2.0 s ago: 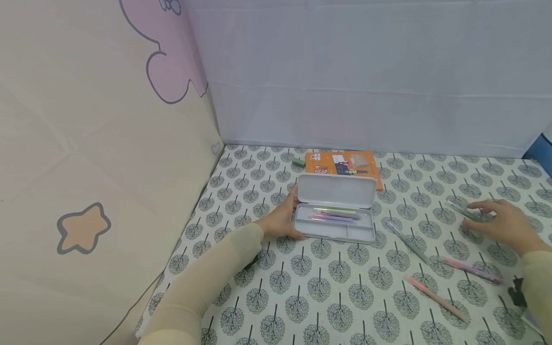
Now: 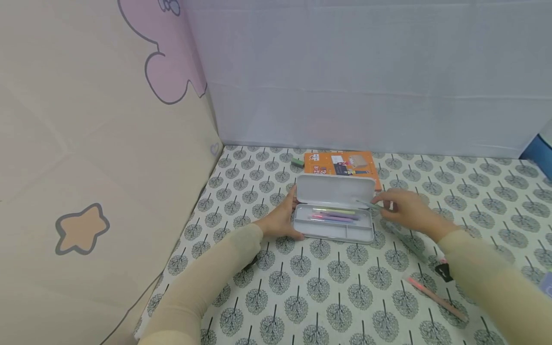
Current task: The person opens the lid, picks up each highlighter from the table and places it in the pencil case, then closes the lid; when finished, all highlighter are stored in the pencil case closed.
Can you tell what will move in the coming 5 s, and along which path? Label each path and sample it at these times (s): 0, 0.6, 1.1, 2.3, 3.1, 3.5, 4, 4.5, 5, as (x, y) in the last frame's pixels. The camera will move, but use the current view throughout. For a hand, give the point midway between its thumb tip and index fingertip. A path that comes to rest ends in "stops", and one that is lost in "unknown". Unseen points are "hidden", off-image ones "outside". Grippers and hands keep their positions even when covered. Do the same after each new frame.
green highlighter: (373, 206) (335, 208) (325, 217) stops
right hand: (375, 208) (339, 210) (325, 214) (364, 215) (395, 233) (398, 239) stops

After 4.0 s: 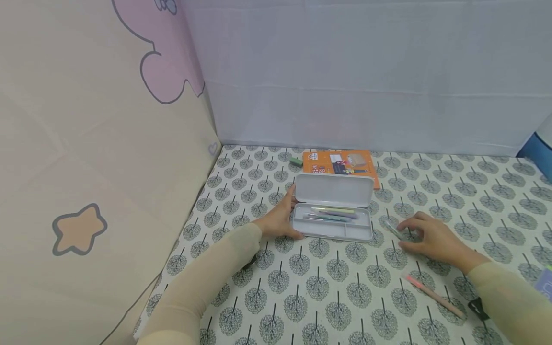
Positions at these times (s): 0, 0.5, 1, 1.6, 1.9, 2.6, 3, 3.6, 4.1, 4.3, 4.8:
green highlighter: (400, 235) (401, 236) (400, 234) (385, 221) (356, 217) (313, 222) (312, 223) (318, 225) stops
right hand: (397, 238) (395, 239) (395, 236) (377, 222) (355, 220) (311, 226) (307, 225) (326, 226) (357, 226) (373, 228) (402, 238)

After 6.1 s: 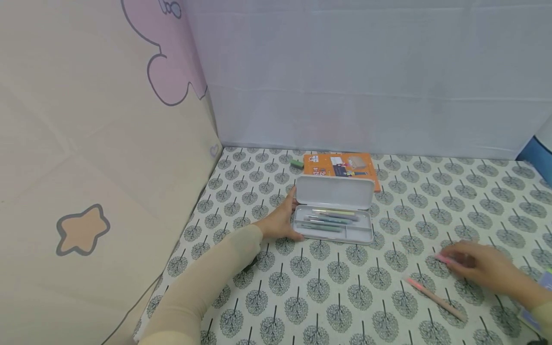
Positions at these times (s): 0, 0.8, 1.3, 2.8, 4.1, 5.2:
pink highlighter: (457, 265) (380, 230) (343, 223) (321, 233) stops
orange highlighter: (436, 299) (436, 299) (436, 299) (436, 299) (436, 299) (380, 260)
right hand: (441, 260) (368, 229) (330, 223) (335, 232) (407, 280) (367, 254)

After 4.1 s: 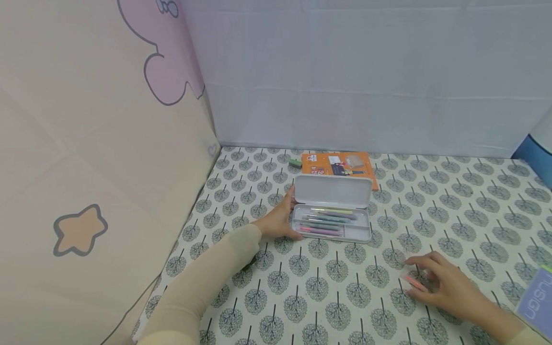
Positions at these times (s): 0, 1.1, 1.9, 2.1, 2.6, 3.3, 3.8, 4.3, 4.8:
orange highlighter: (423, 288) (379, 257) (323, 222) (315, 221) (305, 224) (315, 227) stops
left hand: (298, 210) (298, 210) (297, 210) (297, 210) (297, 210) (297, 210) (297, 210) (297, 207) (295, 192)
right hand: (405, 278) (365, 252) (313, 220) (306, 221) (298, 223) (317, 225) (342, 223) (360, 218) (370, 201)

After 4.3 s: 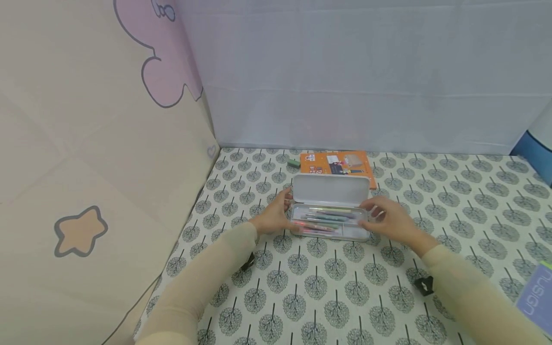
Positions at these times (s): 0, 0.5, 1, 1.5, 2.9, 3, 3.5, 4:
white hinged pencil case: (329, 207) (329, 207) (330, 207) (330, 208) (331, 218) stops
left hand: (296, 207) (293, 192) (296, 178) (298, 177) (301, 221) (301, 224) (299, 230) (298, 231)
right hand: (358, 217) (368, 200) (365, 182) (364, 176) (360, 225) (360, 228) (360, 234) (359, 236)

